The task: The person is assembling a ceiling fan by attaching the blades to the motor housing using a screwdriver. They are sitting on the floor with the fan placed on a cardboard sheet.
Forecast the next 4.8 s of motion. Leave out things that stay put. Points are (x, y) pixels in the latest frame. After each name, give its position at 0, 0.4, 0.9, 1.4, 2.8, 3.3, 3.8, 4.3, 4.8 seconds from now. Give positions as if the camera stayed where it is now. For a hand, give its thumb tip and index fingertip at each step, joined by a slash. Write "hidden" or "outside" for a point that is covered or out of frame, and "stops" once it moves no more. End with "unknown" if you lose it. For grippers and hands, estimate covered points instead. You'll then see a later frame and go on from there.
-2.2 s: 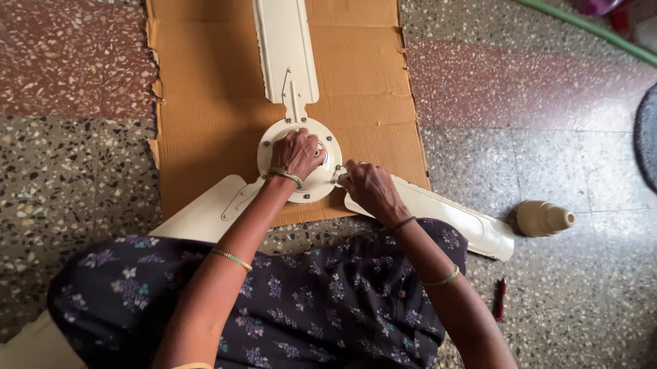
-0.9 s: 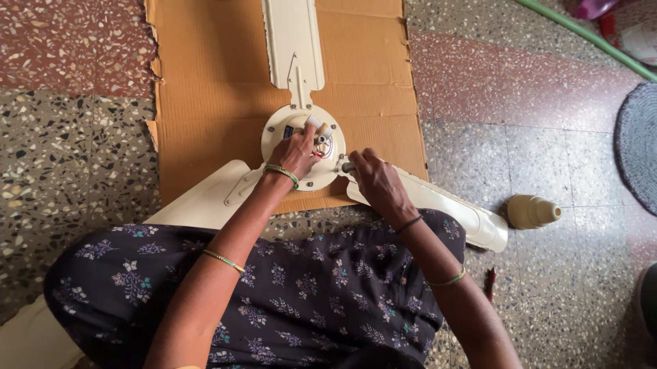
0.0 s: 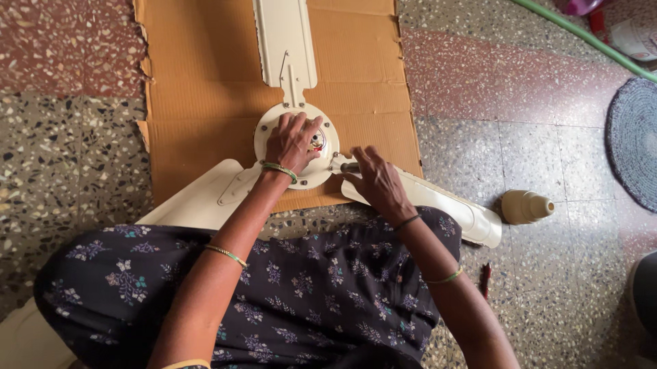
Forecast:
dark-handled screwdriver: (351, 168) (342, 167) (354, 148) (351, 151) (350, 155) (335, 177) (323, 179) stops
left hand: (316, 157)/(319, 118) (316, 157)/(319, 120) (314, 155)/(316, 117) (314, 154)/(317, 117) (306, 142)/(321, 115) (318, 152)/(319, 113) stops
right hand: (343, 173)/(355, 159) (336, 166)/(346, 161) (352, 147)/(361, 142) (349, 151)/(358, 144) (347, 148)/(362, 151) (338, 183)/(339, 174) (327, 181)/(325, 173) (313, 178)/(333, 177) (315, 176)/(338, 174)

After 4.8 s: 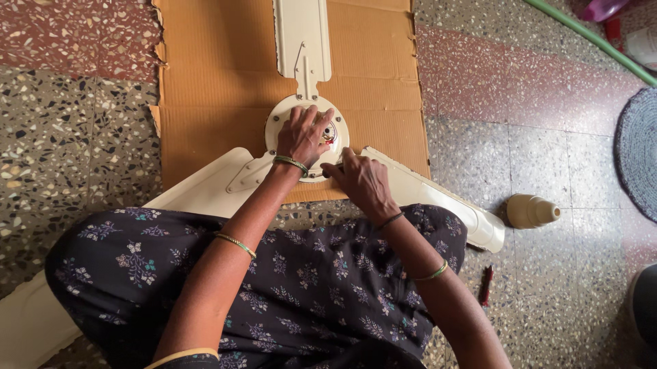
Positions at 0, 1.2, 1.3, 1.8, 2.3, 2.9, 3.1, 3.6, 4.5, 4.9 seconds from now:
dark-handled screwdriver: (331, 171) (357, 112) (354, 112) (357, 115) (353, 108) (352, 104) (352, 104) (353, 107) (353, 109) (353, 112)
right hand: (324, 169)/(347, 169) (359, 113)/(362, 107) (357, 113)/(360, 107) (353, 110)/(371, 107) (357, 106)/(355, 97) (359, 103)/(357, 94) (359, 104)/(357, 96) (357, 100)/(364, 104) (351, 106)/(371, 103) (352, 102)/(371, 106)

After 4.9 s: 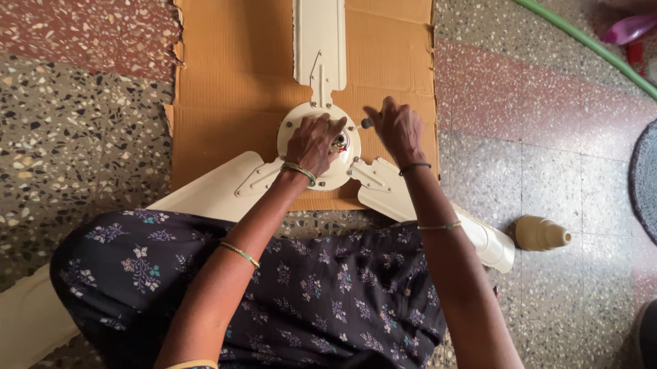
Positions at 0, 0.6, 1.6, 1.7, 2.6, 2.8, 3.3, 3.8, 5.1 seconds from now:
dark-handled screwdriver: (368, 123) (379, 123) (304, 175) (303, 177) (307, 172) (306, 174) (306, 170) (295, 162) (296, 154)
left hand: (335, 153)/(342, 117) (335, 158)/(341, 111) (280, 152)/(275, 154) stops
right hand: (367, 113)/(387, 118) (379, 112)/(400, 114) (310, 178)/(309, 163) (309, 181)/(309, 165) (305, 163)/(327, 162) (306, 186)/(309, 162) (301, 173)/(321, 167) (294, 165)/(306, 153) (289, 144)/(317, 148)

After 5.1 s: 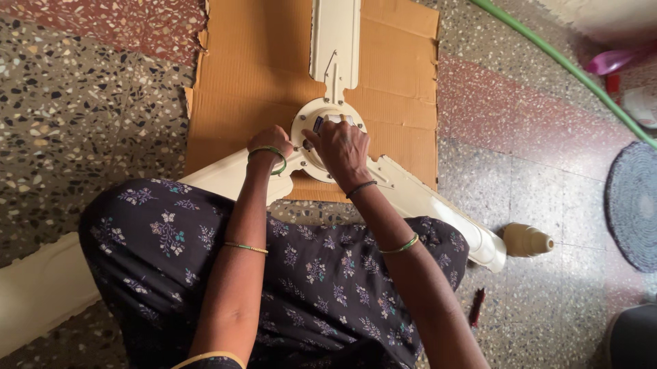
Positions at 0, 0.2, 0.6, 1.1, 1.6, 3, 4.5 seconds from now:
dark-handled screwdriver: (309, 144) (312, 144) (354, 118) (352, 110) (346, 104) (347, 100) (346, 97)
left hand: (286, 144)/(285, 147) (286, 146)/(286, 148) (294, 147)/(289, 146) (297, 148)/(291, 149) stops
right hand: (303, 133)/(329, 140) (311, 133)/(333, 143) (360, 123)/(362, 111) (356, 112)/(356, 102) (351, 106)/(350, 97) (347, 86)/(365, 95) (347, 93)/(358, 92)

